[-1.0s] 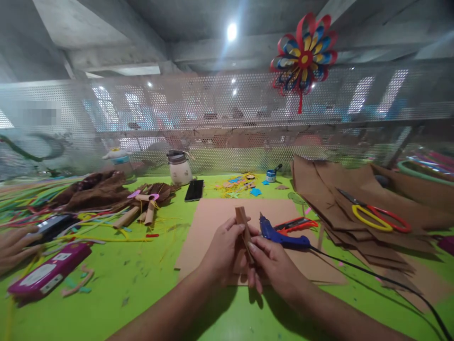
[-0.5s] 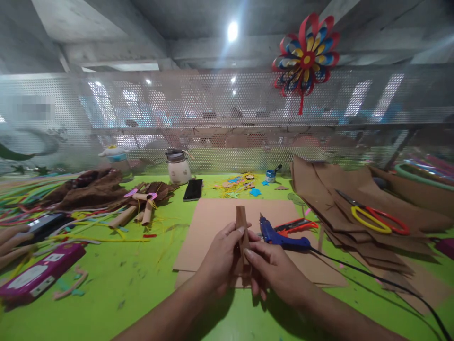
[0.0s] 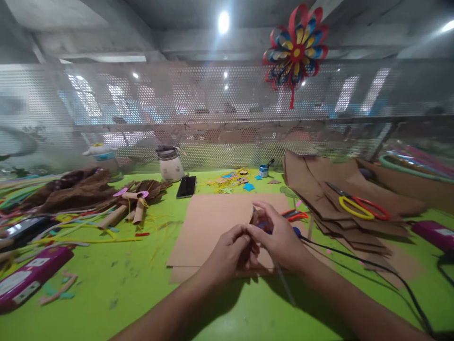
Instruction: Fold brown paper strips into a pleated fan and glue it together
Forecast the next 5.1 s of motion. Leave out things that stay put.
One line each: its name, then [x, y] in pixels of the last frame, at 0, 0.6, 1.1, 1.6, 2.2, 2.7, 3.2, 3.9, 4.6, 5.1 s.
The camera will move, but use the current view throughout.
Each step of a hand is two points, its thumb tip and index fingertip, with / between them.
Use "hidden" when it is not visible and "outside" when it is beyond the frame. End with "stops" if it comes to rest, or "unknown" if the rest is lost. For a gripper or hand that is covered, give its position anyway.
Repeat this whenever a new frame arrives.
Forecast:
folded brown paper strip: [253, 232] [254, 234] [213, 205] [213, 210] [214, 211] [221, 216] [228, 221] [230, 216] [236, 216] [234, 217]
thin yellow string: hidden hidden hidden hidden [227, 176] [219, 257] [223, 250] [224, 234] [231, 226] [230, 221]
left hand: [255, 236]/[256, 243] [257, 238]/[261, 251] [219, 210]/[222, 209] [216, 215]/[219, 213] [219, 215]/[222, 214] unknown
right hand: [251, 226]/[253, 204] [258, 214]/[255, 214] [249, 195]/[247, 193] [238, 203]/[240, 203] [230, 161]/[235, 162] [221, 245]/[217, 251] [222, 281]/[220, 290] [255, 224]/[238, 218] [248, 194]/[248, 200] [253, 187]/[250, 190]

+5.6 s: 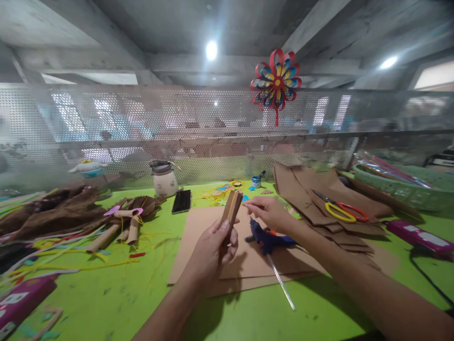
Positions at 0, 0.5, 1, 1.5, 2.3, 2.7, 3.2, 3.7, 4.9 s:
folded brown paper strip: [229, 218] [205, 205] [205, 209] [222, 221] [224, 228] [228, 230] [234, 230] stops
blue hot glue gun: [264, 239] [264, 239] [264, 239] [264, 239] [264, 238] [274, 222] [276, 217] [279, 213] [281, 211]
thin yellow string: [228, 223] [208, 227] [209, 265] [218, 266] [224, 271] [226, 265] [231, 252] [234, 237] [235, 234]
left hand: [232, 222]/[238, 223] [209, 213]/[214, 207] [209, 216]/[213, 211] [226, 223]/[226, 229] [227, 234]/[227, 232] [233, 232]/[232, 232] [241, 231]/[237, 234] [243, 232]/[240, 237] [241, 233]/[241, 237]
right hand: [246, 206]/[247, 215] [228, 243]/[233, 260] [224, 338]/[219, 331] outside [274, 241]/[270, 240] [272, 233]/[265, 235] [277, 220]/[271, 239] [280, 215]/[277, 236] [282, 212]/[280, 235]

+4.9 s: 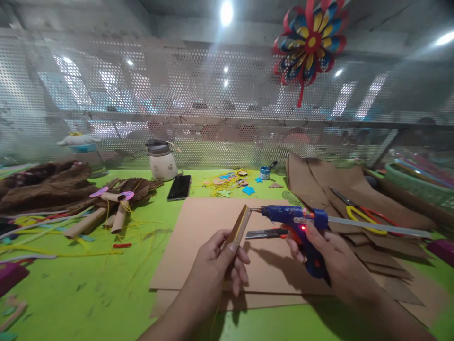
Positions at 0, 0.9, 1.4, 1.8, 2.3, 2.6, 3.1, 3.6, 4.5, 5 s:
blue hot glue gun: [300, 220] [301, 219] [303, 220] [301, 220] [303, 220] [303, 220] [307, 219] [304, 224] [297, 230] [307, 221]
right hand: [304, 223]/[295, 251] [306, 223]/[294, 246] [307, 224]/[292, 244] [304, 226]/[291, 249] [306, 224]/[294, 249] [307, 226]/[293, 247] [312, 223]/[292, 237] [308, 231]/[300, 255] [303, 238]/[291, 257] [311, 226]/[293, 242]

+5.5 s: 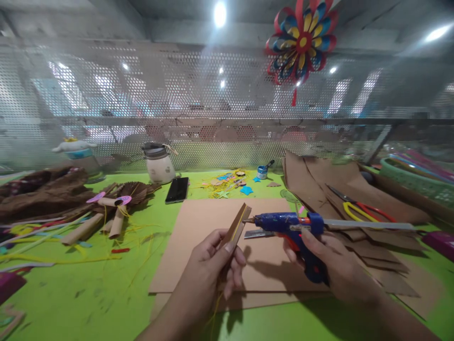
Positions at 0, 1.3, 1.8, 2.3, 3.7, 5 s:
blue hot glue gun: [294, 225] [290, 234] [294, 231] [294, 237] [296, 233] [292, 243]
thin yellow string: [233, 242] [220, 286] [220, 287] [219, 288] [223, 292] [223, 295]
right hand: [298, 231]/[289, 253] [295, 240]/[288, 262] [298, 240]/[294, 265] [296, 247]/[297, 271] [298, 244]/[295, 263] [296, 252]/[297, 274]

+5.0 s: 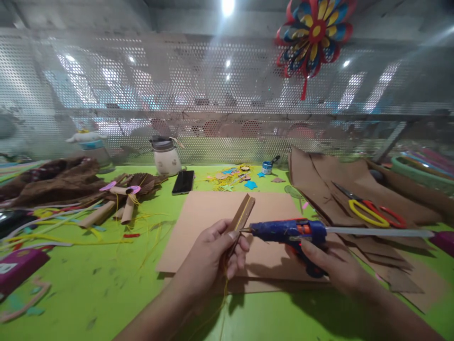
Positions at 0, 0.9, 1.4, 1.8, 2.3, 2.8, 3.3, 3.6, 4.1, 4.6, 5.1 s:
folded brown paper strip: [238, 224] [232, 220] [215, 212] [221, 214] [225, 216] [226, 216] [225, 217] [224, 215] [226, 216] [228, 219] [228, 219]
blue hot glue gun: [294, 233] [312, 205] [277, 198] [261, 205] stops
thin yellow string: [226, 277] [222, 271] [216, 267] [219, 270] [222, 266] [222, 260] [221, 261] [223, 265] [223, 263] [224, 272] [223, 268]
thin yellow string: hidden hidden hidden hidden hidden hidden hidden [318, 229] [328, 222] [325, 226] [309, 230]
left hand: [244, 232]/[243, 234] [237, 228]/[233, 228] [223, 220]/[222, 218] [226, 221]/[229, 221] [231, 222]/[232, 221] [233, 223]/[235, 226] [232, 222]/[234, 222] [232, 223]/[233, 221] [233, 225]/[236, 221] [233, 227]/[236, 224] [233, 229]/[236, 226]
right hand: [298, 241]/[297, 263] [310, 213]/[297, 220] [281, 205]/[278, 201] [271, 212]/[267, 207] [287, 206]/[284, 208] [288, 178]/[288, 182] [284, 173]/[285, 178] [279, 197]/[280, 204] [308, 173]/[304, 180] [305, 188]/[306, 194] [286, 205]/[287, 213]

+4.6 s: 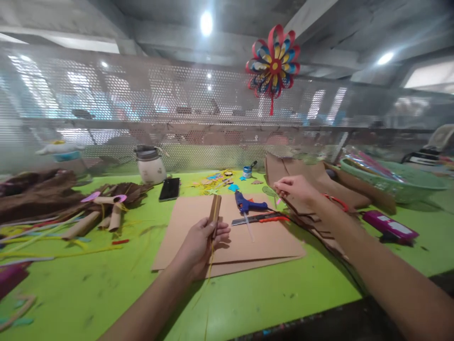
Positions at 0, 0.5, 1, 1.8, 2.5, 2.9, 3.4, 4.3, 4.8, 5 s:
folded brown paper strip: [214, 217] [214, 217] [233, 225] [234, 239] [228, 259] [228, 261] [231, 257] [233, 249] [231, 249] [235, 245]
thin yellow string: [211, 260] [211, 258] [216, 265] [211, 284] [207, 307] [207, 306] [208, 303] [210, 296] stops
thin yellow string: [289, 214] [278, 219] [241, 211] [200, 294] [192, 313] [192, 314] [193, 310] stops
left hand: [218, 223]/[220, 220] [218, 224]/[221, 222] [232, 235]/[237, 235] [230, 245]/[250, 240] [237, 239]/[249, 253] [241, 244]/[248, 256] [241, 247]/[245, 256] [243, 242]/[245, 250] [242, 237]/[247, 249] [240, 237]/[247, 249]
right hand: [273, 186]/[276, 191] [260, 201]/[262, 209] [243, 222]/[229, 211] [252, 231]/[245, 229] [246, 243]/[240, 244] [245, 245]/[241, 247] [249, 247]/[243, 245] [242, 235]/[244, 235] [243, 227]/[240, 230] [252, 225]/[244, 224]

